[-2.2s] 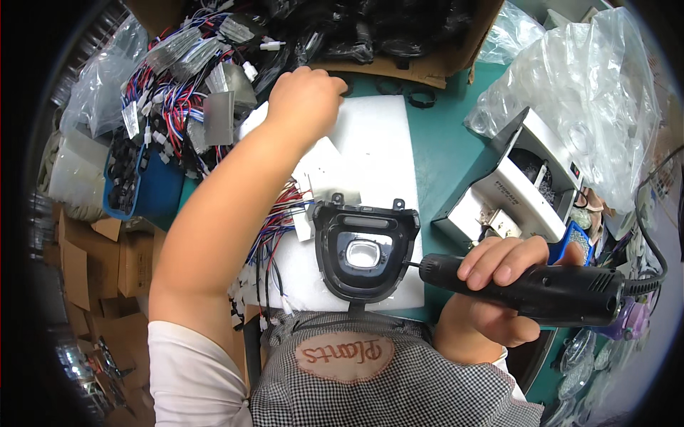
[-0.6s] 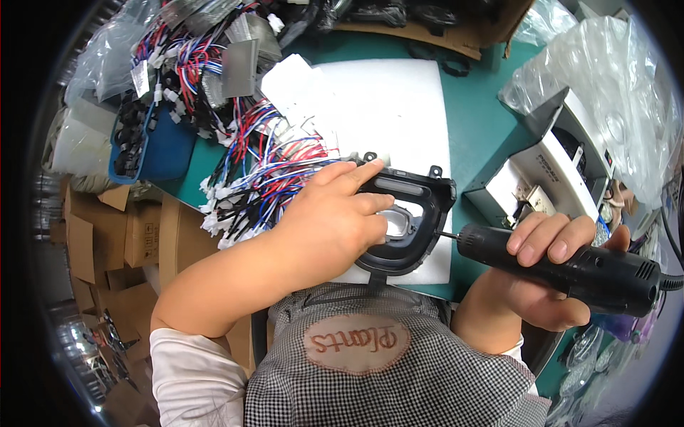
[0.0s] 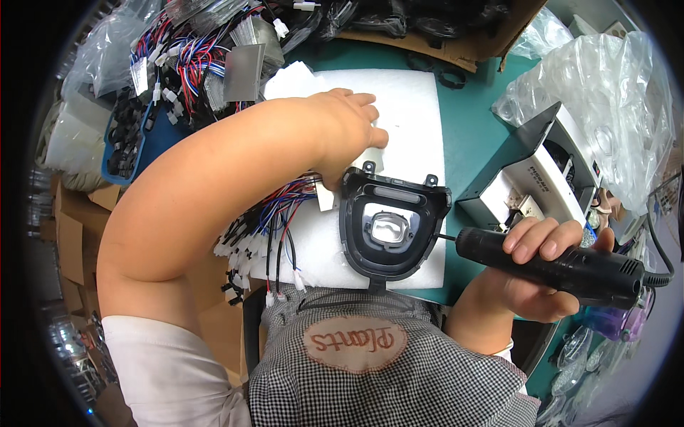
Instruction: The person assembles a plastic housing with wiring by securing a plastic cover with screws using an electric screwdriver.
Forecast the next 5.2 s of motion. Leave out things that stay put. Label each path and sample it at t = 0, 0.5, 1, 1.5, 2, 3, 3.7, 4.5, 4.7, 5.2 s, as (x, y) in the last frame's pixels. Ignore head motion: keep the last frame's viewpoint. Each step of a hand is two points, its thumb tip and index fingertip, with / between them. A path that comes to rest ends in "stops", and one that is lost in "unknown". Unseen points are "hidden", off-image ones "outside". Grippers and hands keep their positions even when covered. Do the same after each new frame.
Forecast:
black electric screwdriver: (550, 264) (562, 279) (598, 316) (603, 281) (559, 310) (513, 297) (610, 279) (599, 276) (593, 257) (496, 281)
black plastic housing: (391, 227) (391, 227) (391, 227) (391, 227) (391, 227) (410, 231) (406, 228) (406, 228) (403, 228) (400, 233)
metal plate with wires: hidden (237, 21) (111, 97) (211, 175) (381, 230) (397, 225) (396, 221) (394, 221) (393, 222) (398, 220)
left hand: (328, 177)/(376, 139) (264, 42)/outside (86, 99)/(146, 45) (188, 204)/(236, 123) (383, 258)/(389, 194) (399, 252)/(407, 194) (389, 249)/(404, 190) (377, 247)/(402, 187) (374, 250)/(398, 186) (377, 249)/(386, 184)
right hand: (568, 330)/(613, 225) (575, 348)/(624, 246) (586, 383)/(655, 312) (615, 306)/(650, 235) (571, 401)/(650, 265) (477, 345)/(584, 191) (640, 308)/(664, 245) (620, 295)/(659, 239) (623, 293)/(645, 205) (502, 415)/(619, 197)

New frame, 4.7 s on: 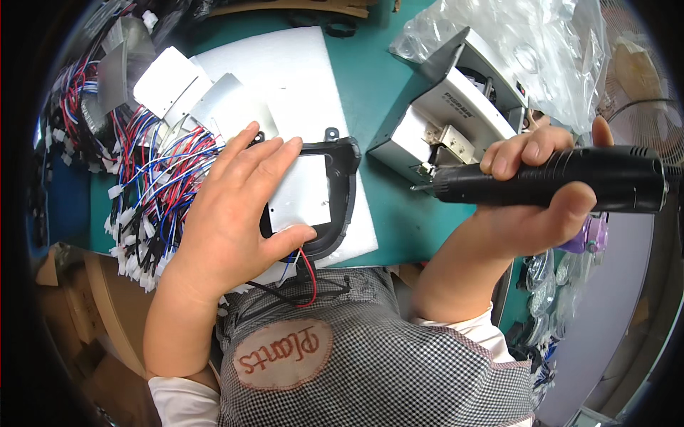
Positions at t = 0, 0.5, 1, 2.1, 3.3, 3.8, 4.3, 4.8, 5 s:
black electric screwdriver: (550, 179) (445, 242) (365, 271) (540, 235) (489, 193) (493, 191) (496, 181) (526, 197) (548, 203)
black plastic housing: (312, 197) (299, 207) (293, 199) (105, 275) hidden hidden hidden hidden hidden
black plastic housing: hidden hidden hidden hidden hidden outside outside (294, 207) (297, 210)
metal plate with wires: (299, 193) (305, 189) (306, 181) (116, 244) hidden hidden hidden hidden hidden
left hand: (289, 231)/(294, 151) (292, 229)/(280, 153) (302, 225)/(287, 153) (140, 292)/(87, 239) (195, 28)/outside outside outside (254, 219)/(229, 153) (221, 205)/(216, 126)
right hand: (604, 215)/(598, 117) (509, 404)/(614, 88) (375, 403)/outside (618, 314)/(654, 164) (487, 243)/(511, 130) (433, 245)/(502, 139) (486, 232)/(503, 120) (582, 247)/(571, 128) (569, 265)/(567, 144)

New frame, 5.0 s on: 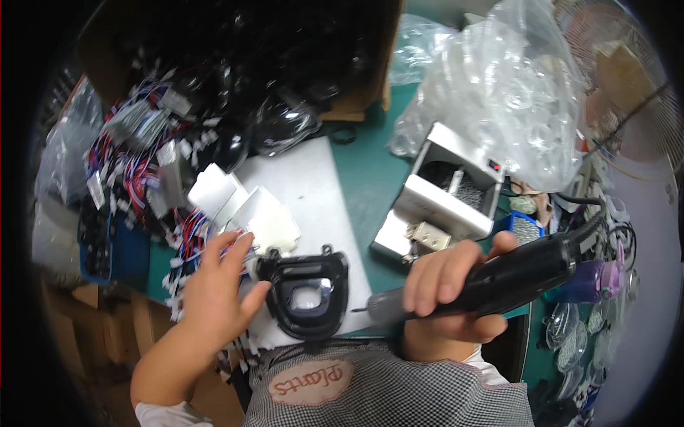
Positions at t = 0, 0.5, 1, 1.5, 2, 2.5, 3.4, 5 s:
black electric screwdriver: (481, 286) (488, 289) (493, 283) (489, 278) (457, 270) (458, 271) (459, 272) (448, 276)
black plastic housing: (306, 294) (306, 294) (306, 294) (306, 294) (306, 294) (306, 294) (306, 294) (319, 296)
clear plastic lens: hidden hidden hidden (402, 163) (312, 293) stops
black plastic retaining ring: (342, 135) (342, 135) (342, 135) (342, 135) (342, 135) (342, 135) (348, 133) (314, 299)
left hand: (258, 287)/(251, 236) (541, 134)/(547, 122) (535, 124)/(530, 115) (386, 159)/(389, 148) (300, 294)/(298, 293) (311, 323)/(308, 292) (343, 144)/(342, 132) (293, 316)/(299, 307)
right hand: (503, 336)/(509, 225) (455, 338)/(495, 240) (449, 345)/(490, 235) (493, 316)/(500, 216) (507, 312)/(506, 201) unknown

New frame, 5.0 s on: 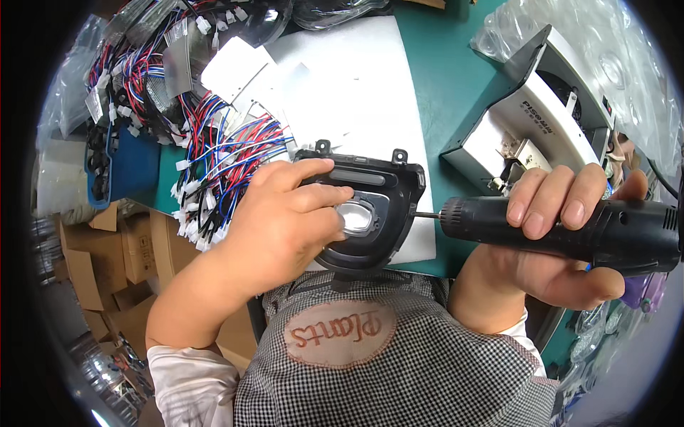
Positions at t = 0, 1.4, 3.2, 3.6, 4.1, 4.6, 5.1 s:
black electric screwdriver: (566, 230) (621, 252) (622, 340) (627, 294) (625, 254) (581, 316) (548, 306)
black plastic housing: (361, 213) (364, 212) (364, 212) (364, 212) (364, 212) (364, 212) (379, 213)
metal plate with wires: hidden hidden hidden (111, 167) (225, 194) (354, 209) (364, 208)
left hand: (324, 238)/(333, 227) (266, 123)/(301, 60) unknown
right hand: (600, 330)/(643, 168) (577, 330)/(630, 177) unknown

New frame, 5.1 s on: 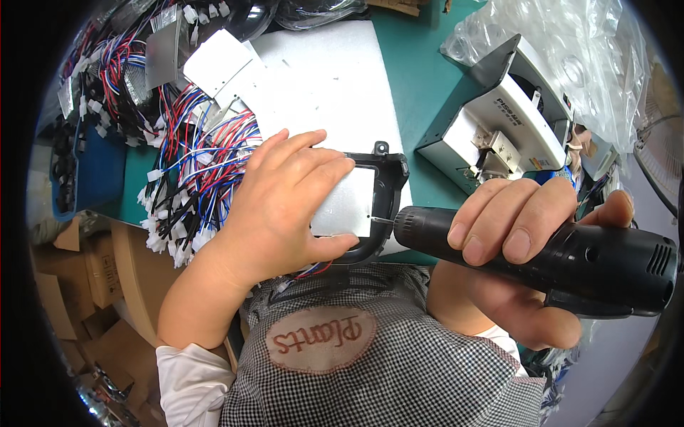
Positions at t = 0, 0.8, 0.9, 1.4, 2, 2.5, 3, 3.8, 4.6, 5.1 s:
black electric screwdriver: (540, 256) (527, 270) (533, 248) (610, 226) (580, 234) (484, 274) (364, 322) (564, 281) (532, 210) (537, 202)
black plastic housing: (358, 206) (360, 207) (361, 207) (375, 209) (370, 213) (367, 214) (364, 204) (213, 225) hidden hidden
black plastic housing: (321, 11) (321, 11) (321, 11) (321, 11) (321, 11) (321, 11) (321, 11) (321, 11) (321, 11) outside
metal plate with wires: (342, 203) (350, 203) (354, 202) (369, 206) (365, 205) (367, 206) (371, 196) (203, 215) hidden hidden
left hand: (335, 233)/(349, 167) (349, 233)/(357, 168) (350, 233)/(358, 168) (361, 237)/(376, 172) (345, 239)/(355, 167) (347, 240)/(343, 176) (353, 238)/(347, 173) (221, 263)/(158, 202) (144, 266)/(141, 267) (353, 20)/outside
right hand: (540, 377)/(638, 191) (446, 351)/(591, 191) (527, 330)/(601, 159) (646, 291)/(663, 194) (620, 325)/(660, 177) (488, 419)/(641, 165) (356, 426)/(493, 12) (617, 368)/(679, 217) (561, 263)/(577, 142) (503, 247)/(545, 140)

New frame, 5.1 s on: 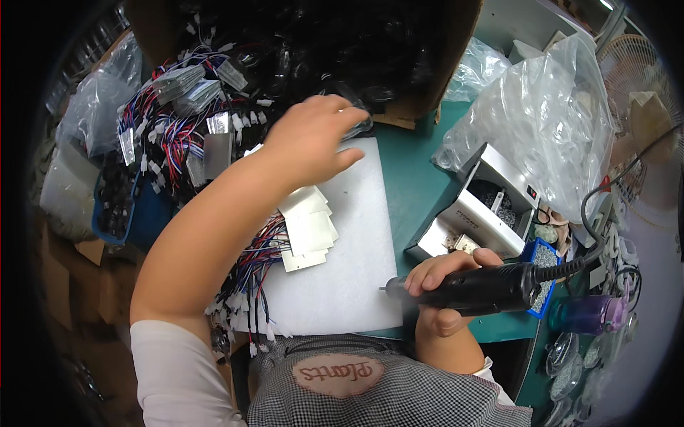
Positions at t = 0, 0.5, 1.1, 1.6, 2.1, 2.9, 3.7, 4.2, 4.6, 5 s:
black electric screwdriver: (472, 289) (477, 296) (514, 318) (517, 317) (513, 319) (495, 303) (483, 301) (486, 300) (491, 302) (492, 304)
black plastic housing: (344, 110) (332, 96) (347, 269) stops
clear plastic lens: hidden hidden hidden hidden hidden (341, 246) (349, 267) stops
black plastic retaining ring: hidden hidden hidden hidden hidden hidden (361, 136) (361, 136) (363, 169) (365, 205)
left hand: (350, 149)/(360, 113) (340, 108)/(349, 87) (304, 273)/(324, 226) (545, 164)/(562, 153) (572, 143)/(575, 131) (348, 249)/(353, 233) (339, 273)/(336, 264) (341, 224)/(347, 194) (347, 136)/(347, 131) (342, 224)/(347, 213)
right hand: (442, 323)/(485, 239) (432, 330)/(483, 252) (504, 380)/(557, 281) (467, 353)/(533, 284) (461, 362)/(522, 281) (492, 349)/(535, 251) (491, 357)/(534, 256) (472, 332)/(538, 256) (467, 353)/(534, 261) (477, 365)/(542, 264)

